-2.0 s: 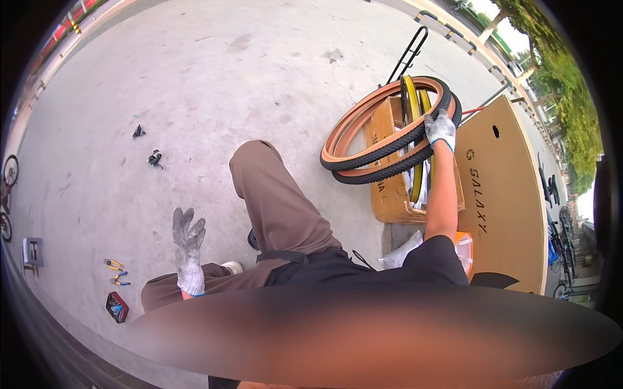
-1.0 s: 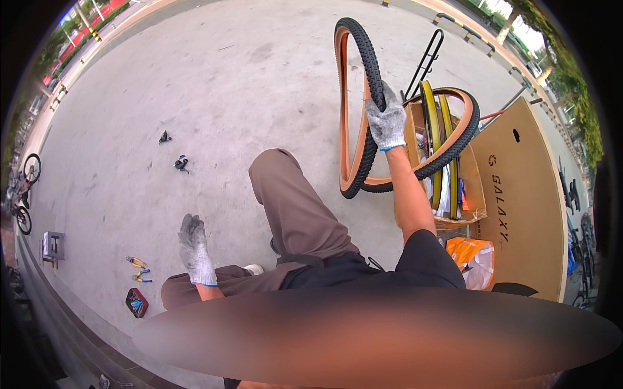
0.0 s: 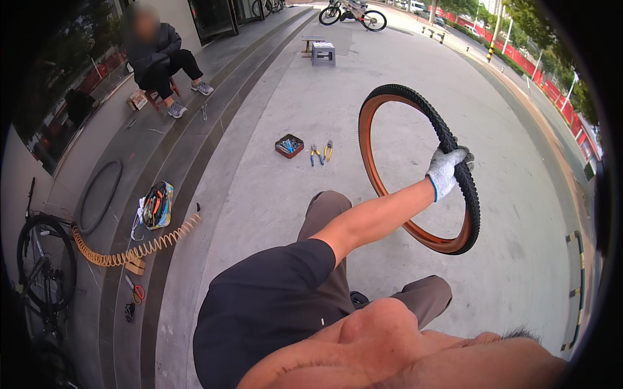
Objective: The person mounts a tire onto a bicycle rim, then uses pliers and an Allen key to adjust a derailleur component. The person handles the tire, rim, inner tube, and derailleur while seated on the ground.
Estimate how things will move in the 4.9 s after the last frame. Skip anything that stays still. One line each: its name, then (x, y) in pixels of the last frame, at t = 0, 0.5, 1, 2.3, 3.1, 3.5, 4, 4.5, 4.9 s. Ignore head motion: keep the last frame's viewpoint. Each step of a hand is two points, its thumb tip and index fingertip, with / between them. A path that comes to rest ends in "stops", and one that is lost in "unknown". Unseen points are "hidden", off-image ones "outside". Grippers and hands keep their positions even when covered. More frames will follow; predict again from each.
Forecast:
black knobby tire with tan sidewalls: (419, 169) (401, 174) (417, 186) (407, 200) (409, 189) (408, 183) (402, 181) (408, 184) (415, 184)
spoked wheel rim with yellow tape: outside outside outside hidden (564, 257) (460, 217) (432, 225) stops
left hand: (461, 153)/(454, 137) (443, 152)/(437, 143) (440, 159)/(437, 151) (419, 140)/(422, 143) (422, 158)/(428, 157) (417, 170)/(417, 167) (415, 172)/(401, 169) (422, 178)/(414, 175) (429, 176)/(422, 175)
right hand: (450, 356)/(464, 359) (404, 378)/(417, 382) outside unknown

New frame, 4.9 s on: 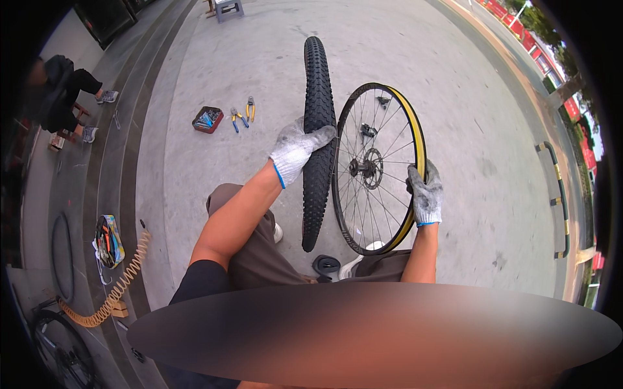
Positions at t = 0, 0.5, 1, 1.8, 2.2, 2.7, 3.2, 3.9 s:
black knobby tire with tan sidewalls: (318, 144) (317, 144) (319, 143) (321, 144) (319, 145) (322, 147) (328, 148) (336, 154)
spoked wheel rim with yellow tape: (377, 169) (375, 170) (375, 172) (377, 171) (380, 172) (381, 173) (382, 172) (388, 177)
left hand: (334, 128)/(329, 127) (338, 133)/(330, 128) (315, 117)/(330, 117) (319, 126)/(329, 119) (309, 126)/(323, 119) (305, 128)/(318, 125) (311, 130)/(324, 125) (312, 133)/(328, 128)
right hand: (411, 168)/(417, 161) (412, 168)/(417, 163) (411, 167)/(416, 165) (408, 167)/(413, 164) (407, 166)/(410, 165) (404, 166)/(408, 167) (400, 166)/(405, 165) (396, 160)/(398, 158)

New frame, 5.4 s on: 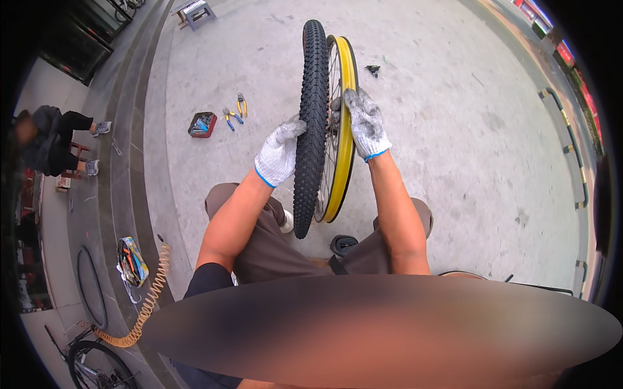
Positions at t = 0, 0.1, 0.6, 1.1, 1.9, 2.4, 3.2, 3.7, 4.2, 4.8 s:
black knobby tire with tan sidewalls: (311, 128) (310, 128) (309, 130) (307, 129) (308, 128) (303, 128) (289, 130) (291, 130) (296, 129) (298, 130)
spoked wheel rim with yellow tape: (336, 128) (337, 128) (342, 129) (367, 132) (355, 137) (358, 138) (395, 148) (368, 146) (361, 149) (369, 147)
left hand: (296, 128)/(314, 116) (294, 127)/(313, 114) (291, 126)/(309, 115) (284, 121)/(303, 113) (285, 122)/(302, 111) (283, 122)/(302, 110) (270, 117)/(282, 112) (273, 113)/(289, 108) (277, 115)/(293, 107) (278, 113)/(294, 108)
right hand: (343, 95)/(338, 95) (345, 94)/(340, 98) (342, 97)/(350, 98) (363, 111)/(371, 106) (354, 114)/(362, 112) (362, 115)/(373, 105) (417, 82)/(411, 79) (394, 99)/(391, 97) (399, 98)/(400, 81) (383, 107)/(396, 101)

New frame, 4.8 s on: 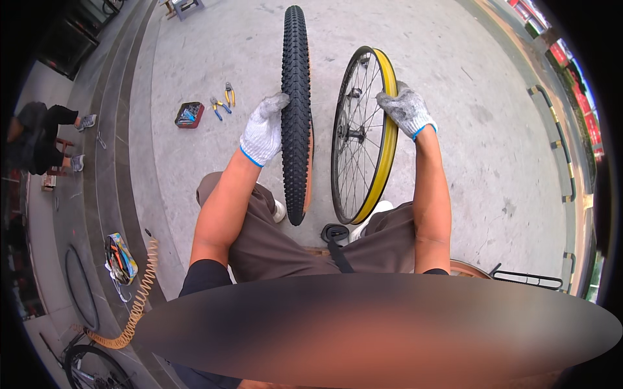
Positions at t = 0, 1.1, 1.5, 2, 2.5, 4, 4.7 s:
black knobby tire with tan sidewalls: (297, 116) (282, 118) (287, 117) (292, 115) (276, 76) (338, 132) (326, 123)
left hand: (277, 99)/(293, 93) (262, 93)/(275, 90) (265, 93)/(278, 89) (271, 93)/(283, 88) (289, 30)/(272, 30) (326, 71)/(350, 66) (309, 90)/(316, 90)
right hand: (379, 96)/(391, 90) (390, 89)/(389, 86) (374, 99)/(373, 95) (379, 103)/(380, 87) (389, 102)/(404, 85) (387, 107)/(401, 87) (386, 105)/(395, 106)

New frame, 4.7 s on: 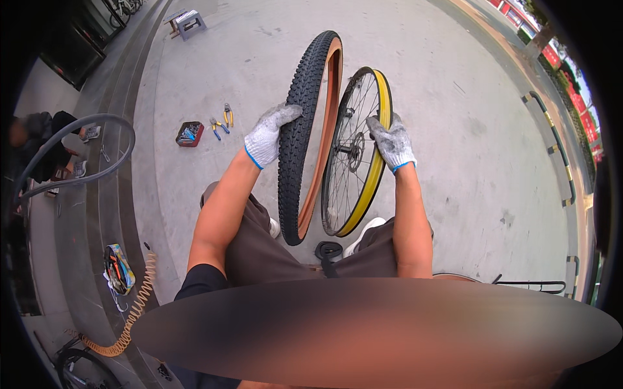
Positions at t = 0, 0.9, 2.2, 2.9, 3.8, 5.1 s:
black knobby tire with tan sidewalls: (310, 138) (301, 139) (321, 153) (308, 153) (314, 164) (351, 151)
spoked wheel rim with yellow tape: (355, 152) (358, 147) (326, 155) (317, 150) (311, 169) (347, 159)
left hand: (293, 107)/(300, 108) (294, 122)/(300, 114) (293, 136)/(310, 124) (294, 128)/(296, 115) (267, 100)/(271, 67) (330, 105)/(329, 89)
right hand: (370, 119)/(379, 120) (380, 104)/(376, 102) (341, 106)/(332, 93) (319, 123)/(319, 105) (342, 169)/(321, 138) (351, 146)/(351, 134)

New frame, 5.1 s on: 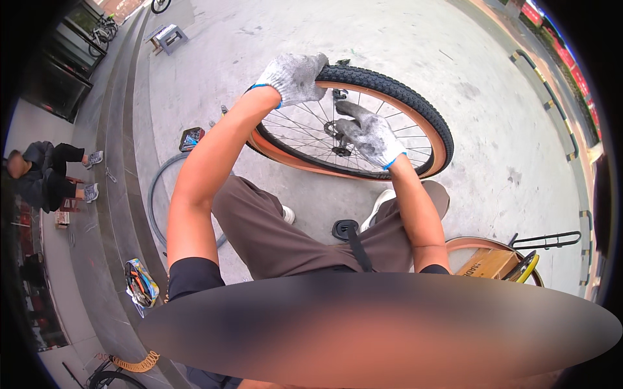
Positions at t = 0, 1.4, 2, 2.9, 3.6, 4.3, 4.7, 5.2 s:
black knobby tire with tan sidewalls: (349, 124) (357, 139) (365, 142) (356, 134) (354, 134) (356, 127) (356, 136) (356, 138)
spoked wheel rim with yellow tape: (346, 131) (350, 135) (353, 135) (356, 137) (351, 133) (348, 128) (348, 134) (346, 136)
left hand: (321, 85)/(317, 70) (333, 127)/(332, 132) (336, 138)/(342, 135) (344, 123)/(344, 118) (341, 123)/(345, 117) (348, 133)/(351, 121) (353, 135)/(360, 128) (344, 113)/(355, 130)
right hand: (347, 118)/(345, 107) (368, 109)/(372, 98) (369, 112)/(354, 94) (350, 137)/(350, 131) (341, 153)/(330, 153) (345, 161)/(329, 155) (349, 173)/(337, 163) (354, 159)/(337, 155)

